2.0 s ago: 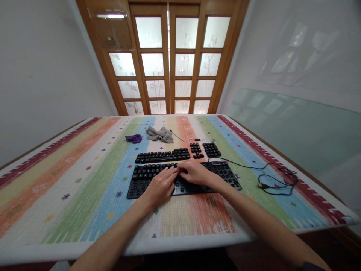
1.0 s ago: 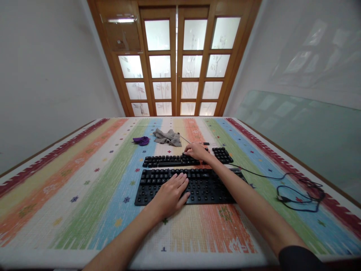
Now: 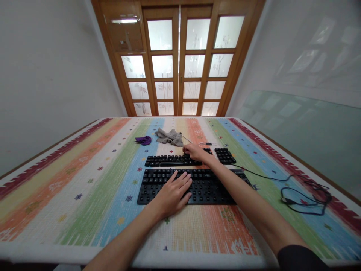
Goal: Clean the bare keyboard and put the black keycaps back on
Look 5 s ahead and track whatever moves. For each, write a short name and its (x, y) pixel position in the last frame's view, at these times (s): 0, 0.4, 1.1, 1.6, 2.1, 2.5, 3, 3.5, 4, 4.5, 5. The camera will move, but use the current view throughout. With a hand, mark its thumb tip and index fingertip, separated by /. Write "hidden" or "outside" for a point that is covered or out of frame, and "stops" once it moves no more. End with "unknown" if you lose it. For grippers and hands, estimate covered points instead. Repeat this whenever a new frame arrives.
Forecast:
black keycap: (185, 153) (185, 151) (194, 165) (197, 170) (195, 173) (196, 179) (198, 178) hidden hidden hidden hidden
left hand: (191, 195)/(195, 182) (191, 195)/(195, 183) (192, 184)/(194, 172) (199, 177)/(199, 172) (195, 182)/(199, 179) (193, 183)/(197, 182) (195, 183)/(198, 184) (195, 185)/(194, 187) (196, 187)/(196, 189) (194, 187)/(200, 183) (197, 190)/(202, 179)
right hand: (186, 153)/(182, 153) (187, 151)/(182, 149) (196, 168)/(193, 162) (200, 174)/(196, 169) (198, 177)/(194, 173) (199, 182)/(198, 184) (202, 183)/(200, 181) (200, 182)/(198, 185) (201, 185)/(198, 187) (197, 185)/(197, 186) (198, 181)/(200, 186)

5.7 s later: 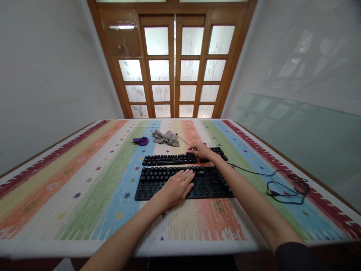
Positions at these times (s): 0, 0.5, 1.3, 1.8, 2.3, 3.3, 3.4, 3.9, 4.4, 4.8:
black keycap: (190, 153) (188, 153) (189, 151) (196, 166) (199, 170) (201, 174) stops
left hand: (193, 186)/(196, 176) (195, 189)/(196, 176) (196, 191)/(198, 177) (195, 177)/(197, 167) (198, 179)/(201, 172) (199, 179)/(200, 179) stops
right hand: (189, 152)/(188, 152) (188, 152)/(186, 153) (190, 151)/(188, 153) (200, 170)/(196, 171) (201, 174)/(199, 175) (206, 177)/(202, 176) stops

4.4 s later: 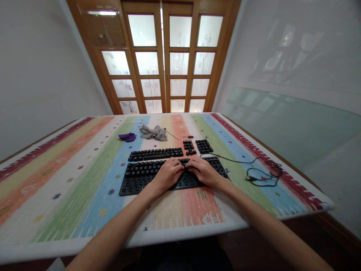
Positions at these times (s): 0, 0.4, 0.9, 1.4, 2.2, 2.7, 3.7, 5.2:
right hand: (189, 168)/(186, 170) (189, 168)/(185, 170) (190, 169)/(185, 168) (190, 169)/(185, 166) (192, 170)/(190, 172) (191, 171)/(192, 174) (192, 170)/(190, 171) (130, 183)/(130, 179)

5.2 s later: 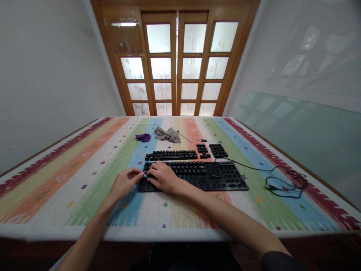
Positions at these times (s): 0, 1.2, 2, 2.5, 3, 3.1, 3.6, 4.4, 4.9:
black keycap: hidden hidden (154, 151) (151, 153) (150, 175) (151, 176) (151, 176) hidden hidden
black keycap: hidden hidden (157, 151) (157, 150) (157, 159) (157, 165) (155, 175) hidden hidden
left hand: (146, 174)/(143, 175) (152, 154)/(153, 153) (154, 151)/(155, 153) (150, 153)/(150, 152) (150, 177)/(151, 176) (150, 177)/(152, 176) (150, 176)/(153, 176) (149, 180)/(152, 183) (152, 177)/(155, 175)
right hand: (147, 180)/(148, 176) (155, 160)/(154, 161) (157, 151)/(157, 152) (157, 151)/(156, 151) (158, 162)/(157, 161) (158, 167)/(157, 166) (155, 177)/(155, 177) stops

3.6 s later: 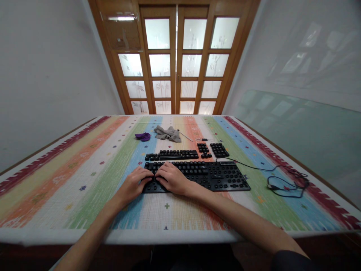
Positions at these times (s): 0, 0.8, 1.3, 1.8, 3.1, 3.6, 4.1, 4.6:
left hand: (151, 177)/(154, 178) (150, 181)/(153, 184) (153, 179)/(156, 176) (154, 179)/(156, 176) (152, 182)/(158, 181) (156, 162)/(157, 162) (160, 150)/(161, 152) (160, 150)/(162, 151)
right hand: (156, 178)/(156, 179) (155, 179)/(157, 181) (156, 177)/(156, 179) (156, 178)/(156, 178) (154, 187)/(155, 188) (164, 158)/(162, 158) (165, 151)/(164, 150) (165, 150)/(164, 150)

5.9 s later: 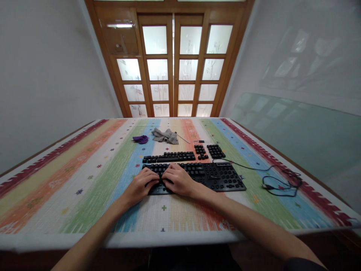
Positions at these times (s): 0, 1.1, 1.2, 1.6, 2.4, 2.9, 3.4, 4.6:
black keycap: hidden hidden hidden hidden hidden hidden (166, 151) (167, 177)
left hand: (158, 180)/(161, 181) (160, 181)/(160, 185) (161, 182)/(160, 186) (160, 174)/(160, 176) (161, 180)/(162, 183) (164, 165)/(164, 167) (166, 152)/(167, 154) (167, 178)/(170, 179)
right hand: (163, 180)/(162, 182) (161, 181)/(162, 182) (161, 181)/(162, 182) (161, 181)/(162, 181) (163, 181)/(165, 183) (169, 172)/(168, 174) (176, 167)/(176, 170) (171, 154)/(169, 154)

